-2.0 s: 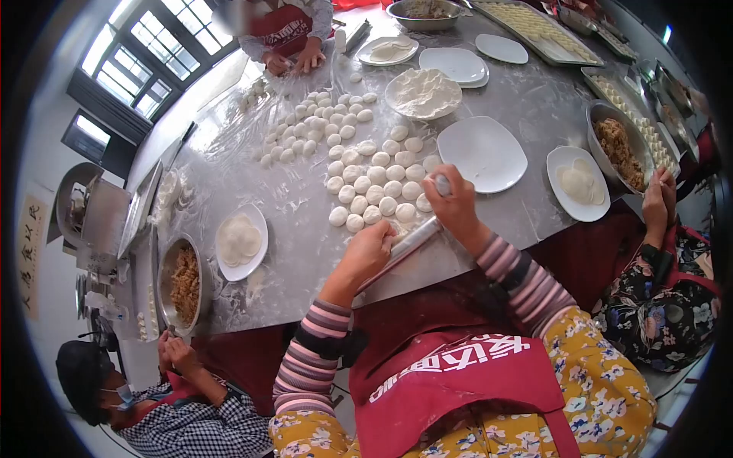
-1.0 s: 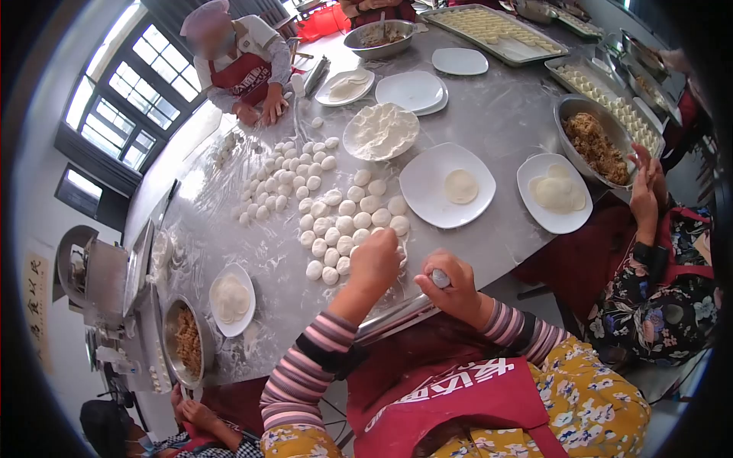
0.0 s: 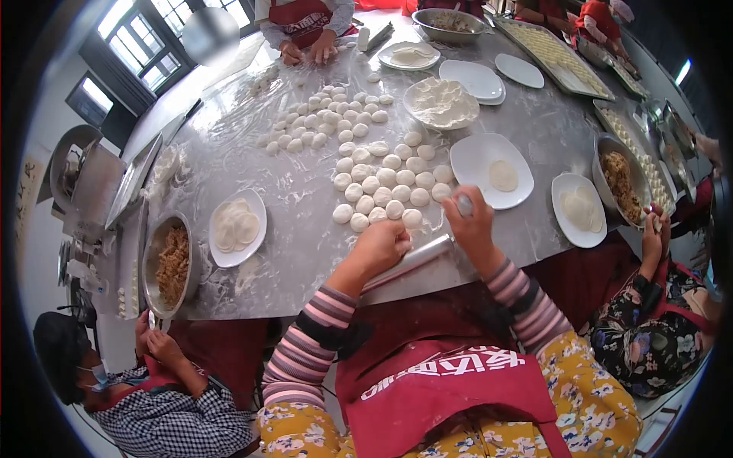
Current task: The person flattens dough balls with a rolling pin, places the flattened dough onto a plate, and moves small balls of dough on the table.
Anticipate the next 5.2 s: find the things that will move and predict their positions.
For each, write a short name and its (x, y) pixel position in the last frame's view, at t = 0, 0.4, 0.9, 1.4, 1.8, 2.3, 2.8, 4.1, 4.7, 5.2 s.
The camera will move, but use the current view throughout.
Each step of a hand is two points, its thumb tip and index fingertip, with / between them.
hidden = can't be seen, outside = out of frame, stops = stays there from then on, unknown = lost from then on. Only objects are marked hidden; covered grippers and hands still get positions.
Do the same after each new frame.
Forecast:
metal rolling pin with handle: (410, 261) (404, 249) (405, 252) (409, 254) (409, 253) (411, 251) (408, 250) (424, 281) (440, 273) (415, 269)
white dough piece: (409, 243) (403, 234) (408, 233) (408, 236) (403, 237) (406, 236) (405, 234) (402, 261) (482, 153) (482, 153)
white dough piece: (441, 192) (441, 192) (441, 192) (441, 192) (441, 192) (441, 192) (441, 192) (441, 192) (442, 195) (407, 240)
left hand: (407, 242)/(402, 240) (397, 239)/(394, 235) (401, 237)/(396, 234) (401, 237)/(396, 235) (396, 242)/(395, 240) (402, 239)/(400, 235) (401, 233)/(398, 232) (401, 245)/(396, 243) (440, 195)/(446, 185) (402, 246)/(398, 239)
right hand: (446, 201)/(458, 193) (433, 185)/(444, 177) (434, 187)/(443, 178) (437, 191)/(449, 183) (436, 187)/(449, 179) (436, 187)/(449, 178) (435, 188)/(447, 181) (464, 241)/(477, 234) (464, 242)/(479, 231) (452, 216)/(466, 212)

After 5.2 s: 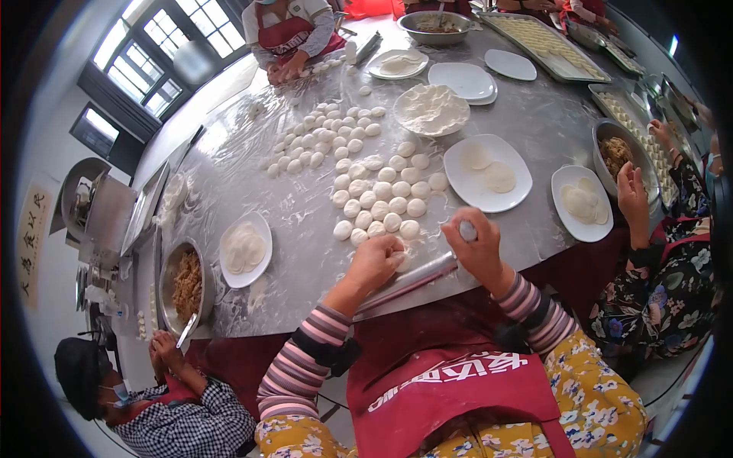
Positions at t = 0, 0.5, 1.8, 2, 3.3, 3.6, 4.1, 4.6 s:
metal rolling pin with handle: (410, 281) (404, 264) (404, 278) (404, 265) (408, 273) (410, 287) stops
white dough piece: (407, 251) (407, 248) (407, 261) (410, 247) (408, 257) (408, 265) stops
right hand: (443, 225)/(457, 220) (423, 199)/(432, 188) (441, 216)/(451, 209) (429, 202)/(438, 194) (439, 212)/(449, 203) (452, 234)/(463, 228) stops

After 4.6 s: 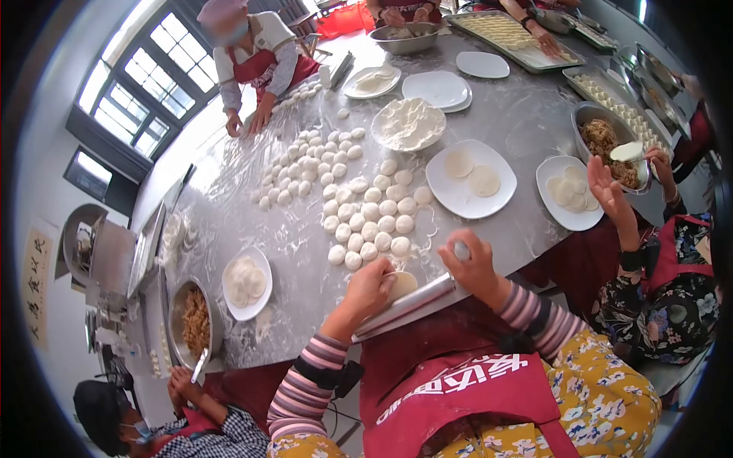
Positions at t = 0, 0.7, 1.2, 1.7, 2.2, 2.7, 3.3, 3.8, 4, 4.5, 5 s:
metal rolling pin with handle: (405, 306) (417, 304) (397, 287) (398, 287) (398, 295) (401, 301) (404, 307) (402, 307) (394, 280) stops
white dough piece: (402, 285) (457, 181) stops
white dough piece: (400, 246) (402, 246) (402, 268) (403, 268) (403, 273) (404, 279) (405, 277) (404, 276) (400, 260) stops
left hand: (393, 276)/(389, 274) (401, 251)/(406, 235) (396, 271)/(393, 268) (397, 267)/(393, 266) (396, 273)/(391, 270) (395, 278)/(391, 275) (393, 278)/(391, 281) (394, 279)/(391, 276) (394, 263)/(389, 264) stops
right hand: (440, 251)/(448, 244) (444, 262)/(456, 250) (413, 225)/(421, 214) (416, 221)/(425, 213) (424, 227)/(431, 220) (432, 238)/(441, 229) (441, 251)/(450, 241) (441, 248)/(450, 240) (405, 211)/(413, 202) (412, 216)/(420, 207) (411, 216)/(418, 207)

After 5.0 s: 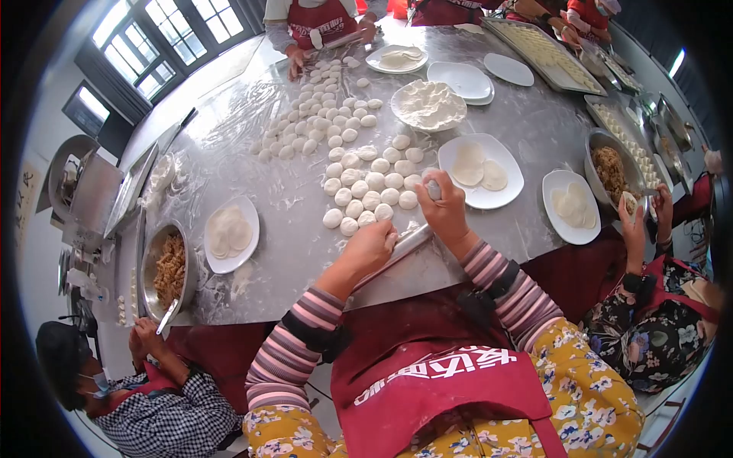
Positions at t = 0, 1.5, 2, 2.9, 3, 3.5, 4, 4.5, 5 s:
metal rolling pin with handle: (395, 252) (419, 277) (404, 284) (396, 272) (397, 257) (399, 250) stops
white dough piece: (399, 237) (476, 184) stops
white dough piece: (408, 199) (412, 197) (410, 229) (400, 258) (401, 241) (402, 238) stops
left hand: (393, 239)/(392, 237) (406, 218)/(414, 197) (394, 211)/(395, 204) (389, 254)/(387, 250) (397, 242)/(394, 238) (396, 236)/(391, 234) (389, 234)/(385, 234) (398, 235)/(393, 231) (395, 235)/(390, 232)
right hand: (422, 191)/(432, 183) (448, 238)/(460, 228) (449, 236)/(461, 228) (441, 214)/(452, 208) (425, 192)/(435, 185) (420, 191)/(431, 181) stops

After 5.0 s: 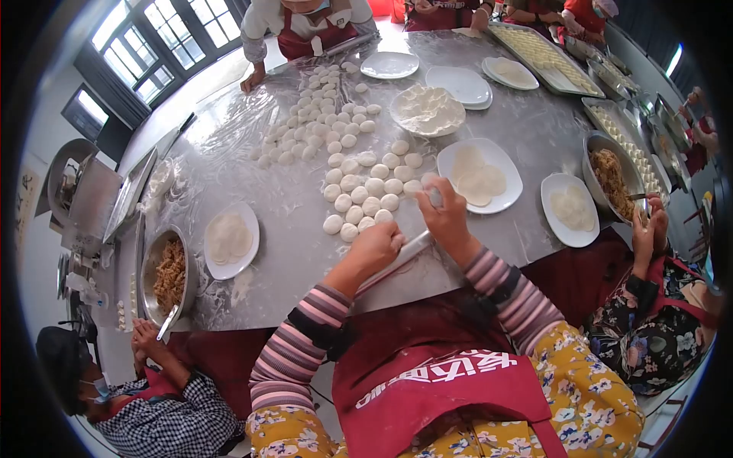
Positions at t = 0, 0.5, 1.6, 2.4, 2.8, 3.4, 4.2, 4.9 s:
metal rolling pin with handle: (397, 256) (400, 259) (405, 274) (401, 291) (396, 278) (403, 273) (398, 262) (401, 284)
white dough piece: (403, 240) (407, 244) (396, 260) (470, 162) stops
white dough piece: (384, 218) (384, 218) (384, 218) (396, 239) (402, 249) (401, 254) (402, 245) (403, 256)
left hand: (395, 242)/(390, 238) (404, 242)/(398, 241) (395, 254)/(390, 252) (389, 222)/(389, 212) (399, 252)/(397, 249) (395, 255)/(394, 253) (396, 249)/(395, 245) (392, 256)/(392, 252)
right hand: (418, 194)/(430, 186) (425, 200)/(436, 192) (439, 222)/(450, 214) (452, 242)/(462, 237) (437, 214)/(445, 209) (448, 216)/(455, 212) (431, 196)/(437, 191) (453, 233)/(460, 229)

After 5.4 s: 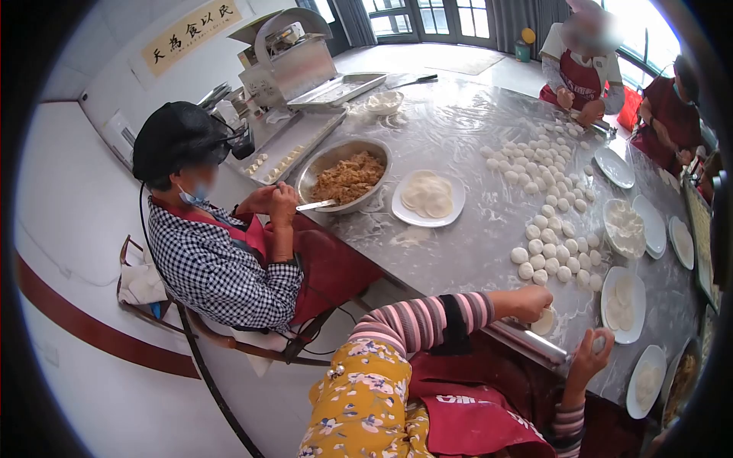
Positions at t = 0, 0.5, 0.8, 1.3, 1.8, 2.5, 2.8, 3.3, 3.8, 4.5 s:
metal rolling pin with handle: (528, 340) (530, 342) (546, 326) (547, 325) (545, 326) (551, 342) (554, 342) (546, 340) (539, 327) (545, 320)
white dough piece: (543, 321) (542, 321) (547, 316) (546, 315) (544, 317) (541, 322) (627, 316) stops
white dough piece: (583, 277) (583, 277) (583, 277) (583, 277) (583, 277) (583, 277) (578, 280) (570, 286) (539, 315) (548, 311)
left hand: (540, 314)/(540, 311) (537, 312)/(540, 309) (548, 313)/(546, 310) (548, 310)/(544, 306) (545, 312)/(543, 308) (555, 311)/(555, 303) (604, 273)/(605, 265) (568, 298)/(570, 288) (539, 308)/(537, 305) (545, 308)/(544, 304)
right hand: (590, 331)/(595, 333) (589, 334)/(595, 335) (595, 303)/(605, 304) (592, 301)/(603, 303) (594, 302)/(604, 302) (586, 337)/(599, 337) (587, 336)/(599, 335) (588, 333)/(599, 334) (593, 305)/(602, 307) (593, 293)/(603, 291)

